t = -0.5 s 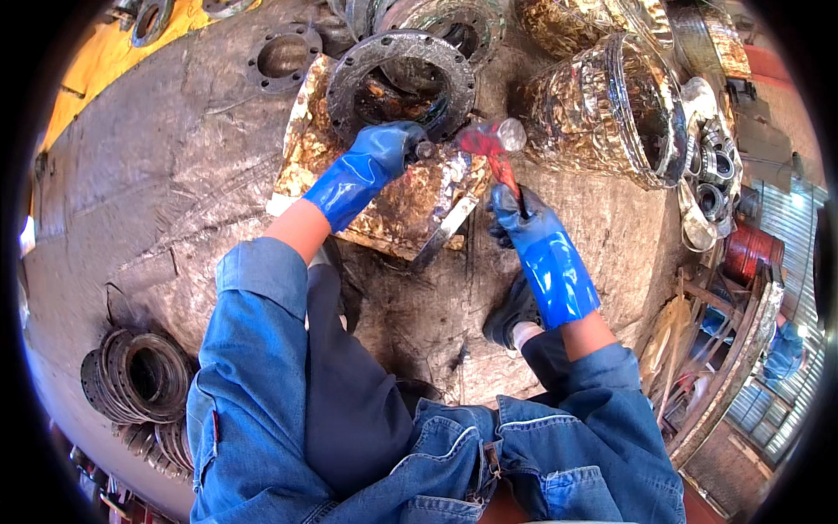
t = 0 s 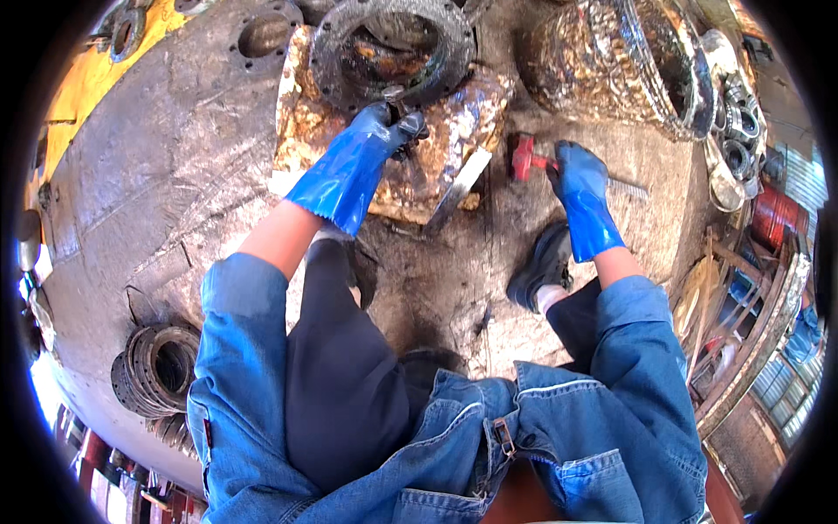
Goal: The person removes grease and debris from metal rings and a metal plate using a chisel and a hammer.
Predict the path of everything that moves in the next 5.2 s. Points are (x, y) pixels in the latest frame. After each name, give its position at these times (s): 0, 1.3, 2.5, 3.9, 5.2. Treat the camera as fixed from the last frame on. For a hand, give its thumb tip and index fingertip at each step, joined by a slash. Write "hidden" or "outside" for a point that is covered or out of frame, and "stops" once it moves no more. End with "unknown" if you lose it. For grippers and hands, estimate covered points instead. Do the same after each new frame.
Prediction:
steel chisel: (397, 111) (437, 212) stops
flat scraper blade: (457, 191) (495, 210) (455, 122) (421, 51) (464, 197)
thick metal flange with bolt holes: (392, 52) (392, 52) (386, 75) (373, 111) (346, 181)
left hand: (416, 118)/(415, 123) (431, 149)/(427, 144) (427, 19)/(391, 11) (385, 77)/(396, 42) (346, 204)/(314, 183)
right hand: (550, 166)/(556, 158) (486, 219)/(499, 215) (465, 164)/(459, 160) (477, 79)/(464, 78) (463, 222)/(459, 215)

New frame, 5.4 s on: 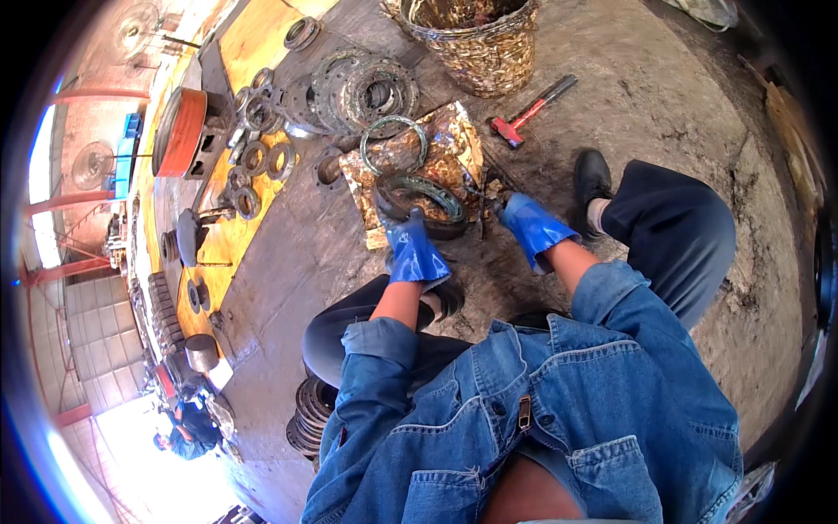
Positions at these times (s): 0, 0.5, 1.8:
flat scraper blade: (499, 186) (497, 187) (430, 139)
thick metal flange with bolt holes: (420, 206) (414, 173) (400, 173)
left hand: (416, 206)/(387, 197) (388, 158)/(380, 154) (369, 148)/(370, 152)
right hand: (493, 205)/(495, 204) (495, 198)/(491, 186) (452, 140)/(456, 133)

